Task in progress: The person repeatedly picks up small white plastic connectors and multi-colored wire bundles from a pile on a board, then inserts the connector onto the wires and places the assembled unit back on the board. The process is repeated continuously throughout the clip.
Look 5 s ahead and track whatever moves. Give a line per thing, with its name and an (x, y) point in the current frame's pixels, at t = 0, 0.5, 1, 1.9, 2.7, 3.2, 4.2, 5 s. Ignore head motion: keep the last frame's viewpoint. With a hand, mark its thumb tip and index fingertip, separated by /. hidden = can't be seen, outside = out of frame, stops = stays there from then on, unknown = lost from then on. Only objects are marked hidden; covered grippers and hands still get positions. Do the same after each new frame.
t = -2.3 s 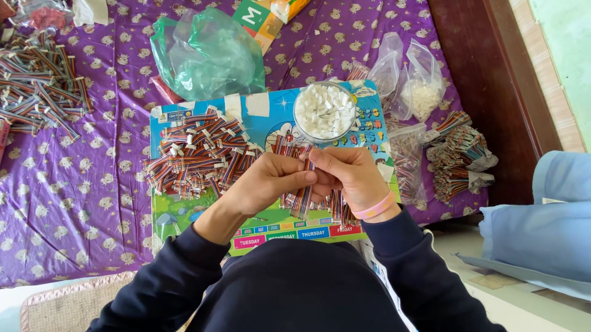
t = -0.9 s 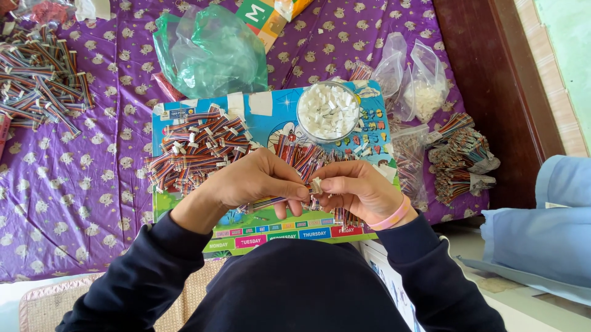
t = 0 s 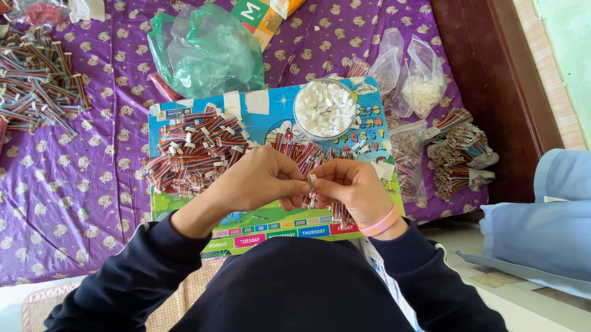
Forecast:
multi-colored wire strip: (301, 185) (298, 179) (298, 175) (301, 180) (299, 170) (291, 167) hidden hidden
small white plastic connector: (312, 179) (311, 176) (312, 174) (309, 179) (311, 170) (315, 167) hidden hidden
left hand: (304, 187)/(307, 195) (296, 180)/(303, 194) (290, 171)/(301, 188) (299, 177)/(306, 196) (297, 171)/(292, 180) (299, 168)/(294, 165) (223, 156)/(219, 156) (271, 155)/(269, 153)
right hand: (314, 184)/(311, 177) (314, 180)/(309, 174) (310, 179)/(309, 174) (311, 184)/(308, 180) (310, 177)/(307, 170) (315, 172)/(313, 166) (319, 112)/(330, 96) (311, 120)/(316, 112)

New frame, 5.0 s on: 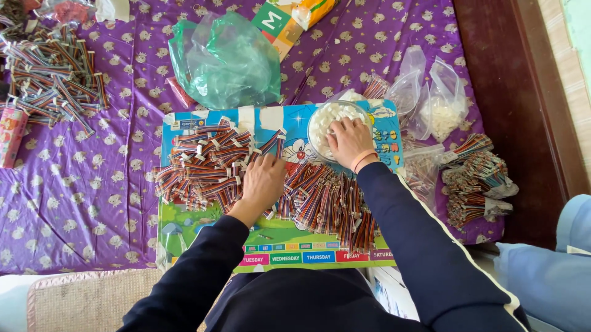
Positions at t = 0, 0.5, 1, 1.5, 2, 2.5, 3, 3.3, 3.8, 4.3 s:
handful of white plastic connectors: hidden hidden (365, 134) hidden hidden hidden (339, 205) (339, 212) (354, 215) (356, 214)
multi-colored wire strip: hidden hidden hidden (305, 156) (296, 176) (299, 231) (316, 197) (299, 209) (267, 219) (265, 215)
left hand: (283, 170)/(282, 168) (297, 186)/(282, 191) (291, 176)/(292, 183) (308, 175)/(306, 169) (302, 165)/(307, 175) (322, 218)/(311, 233) (320, 201)/(327, 208) (317, 201)/(323, 204) (303, 215)/(308, 216) (306, 212)/(308, 214)
right hand: (327, 137)/(333, 129) (324, 131)/(332, 130) (370, 111)/(361, 111) (311, 175)/(304, 179) (299, 197)/(299, 206) (301, 191)/(297, 199) (330, 186)/(322, 179) (320, 185)/(316, 176) (320, 198)/(313, 190) (326, 202)/(319, 194)

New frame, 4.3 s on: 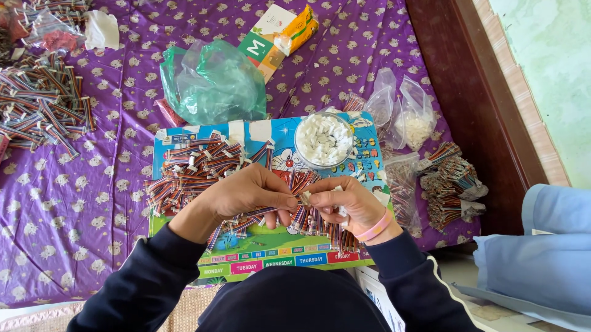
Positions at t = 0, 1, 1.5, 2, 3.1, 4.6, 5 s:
handful of white plastic connectors: (342, 208) (338, 199) (331, 198) (331, 197) (345, 199) hidden hidden
multi-colored wire strip: (259, 213) (264, 207) (294, 199) (293, 198) hidden hidden hidden
multi-colored wire strip: hidden hidden hidden hidden hidden (296, 188) (306, 202)
left hand: (297, 206)/(298, 209) (296, 205)/(297, 208) (295, 205)/(297, 212) (292, 203)/(301, 214) (283, 200)/(279, 199) (300, 181)/(305, 185) (312, 195)/(320, 196)
right hand: (314, 199)/(307, 193) (309, 204)/(305, 196) (305, 203)/(302, 199) (302, 197)/(300, 195) (331, 173)/(322, 178) (301, 208)/(300, 216) (320, 177)/(310, 184)

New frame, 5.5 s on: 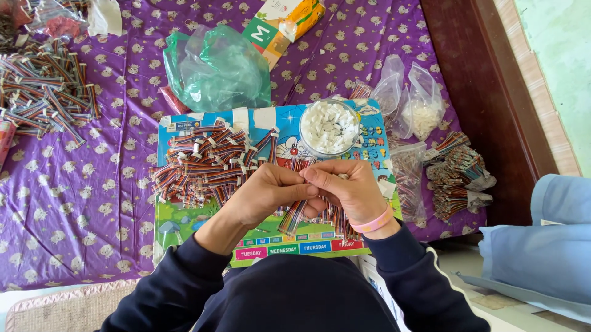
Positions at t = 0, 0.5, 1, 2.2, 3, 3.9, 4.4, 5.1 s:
handful of white plastic connectors: (343, 177) (338, 189) (340, 201) (346, 199) (343, 190) (342, 183) (336, 184) (343, 198)
multi-colored wire strip: (295, 212) (305, 183) (282, 214) (269, 211) (304, 193) (301, 180) (301, 179) (307, 177)
small white plastic connector: hidden hidden (315, 193) (316, 202) (313, 190) (312, 179) (309, 178) (315, 177)
left hand: (320, 190)/(317, 201) (308, 183)/(315, 185) (310, 203)/(317, 203) (305, 212)/(310, 212) (304, 197)/(309, 205) (298, 178)/(301, 198) (298, 179)/(292, 201) (298, 172)/(300, 173)
right hand: (300, 174)/(296, 172) (327, 175)/(318, 167) (310, 190)/(300, 179) (322, 205)/(314, 196) (316, 194)/(313, 191) (315, 185)/(313, 180) (310, 186)/(308, 181) (317, 179)/(311, 176)

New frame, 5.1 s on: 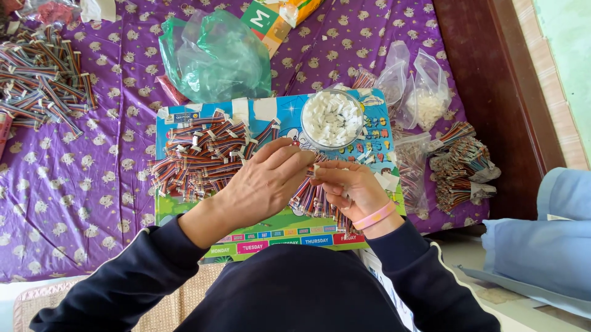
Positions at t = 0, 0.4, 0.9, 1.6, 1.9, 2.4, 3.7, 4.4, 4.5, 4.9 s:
handful of white plastic connectors: (344, 192) (349, 184) (354, 175) hidden hidden hidden hidden (346, 190) (344, 189) (337, 202)
multi-colored wire strip: hidden hidden hidden (307, 185) (318, 193) (312, 203) (307, 178) (306, 187) (295, 191) (288, 214)
left hand: (299, 166)/(301, 167) (295, 169)/(303, 170) (269, 183)/(262, 180) (309, 172)/(305, 181) (318, 189)/(312, 201) (305, 192)/(303, 201) (308, 163)/(319, 167) (315, 176)/(317, 183) (309, 176)/(314, 185) (315, 198)/(319, 207)
right hand: (319, 172)/(312, 169) (314, 173)/(309, 171) (342, 148)/(330, 152) (316, 186)/(315, 196) (327, 192)/(326, 199) (351, 179)/(351, 183) (312, 200)/(307, 205) (336, 153)/(318, 156) (338, 171)/(320, 165) (316, 179)/(310, 172)

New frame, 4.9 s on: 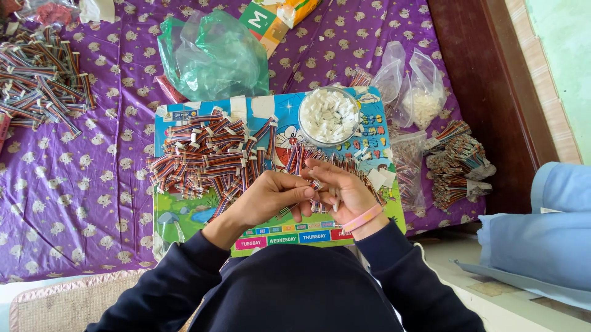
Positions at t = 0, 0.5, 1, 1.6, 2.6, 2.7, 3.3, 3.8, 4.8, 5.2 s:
handful of white plastic connectors: (336, 196) hidden hidden hidden (346, 171) (345, 171) (344, 175) (338, 179) (345, 183) hidden
multi-colored wire strip: (288, 207) (280, 196) (268, 194) (268, 193) (292, 179) (292, 182) (295, 183) (303, 181) hidden hidden
small white plastic connector: (317, 184) (309, 173) (312, 180) (314, 179) (315, 169) (315, 171) (314, 175) (311, 178) hidden hidden
multi-colored wire strip: hidden hidden hidden hidden hidden hidden hidden hidden (294, 158) (305, 178)
left hand: (314, 191)/(318, 201) (304, 178)/(308, 190) (301, 189)/(301, 197) (303, 189)/(304, 193) (305, 165)/(311, 180) (304, 171)/(309, 184) (300, 177)/(307, 186) (298, 181)/(304, 192) (296, 174)/(289, 177) (305, 180)/(305, 182)
right hand: (316, 174)/(309, 166) (313, 181)/(302, 172) (319, 178)/(310, 172) (321, 179)/(312, 171) (319, 175)/(315, 169) (318, 177)/(314, 171) (317, 182)/(313, 176) (309, 181)/(307, 174) (332, 163)/(323, 168) (307, 176)/(301, 183)

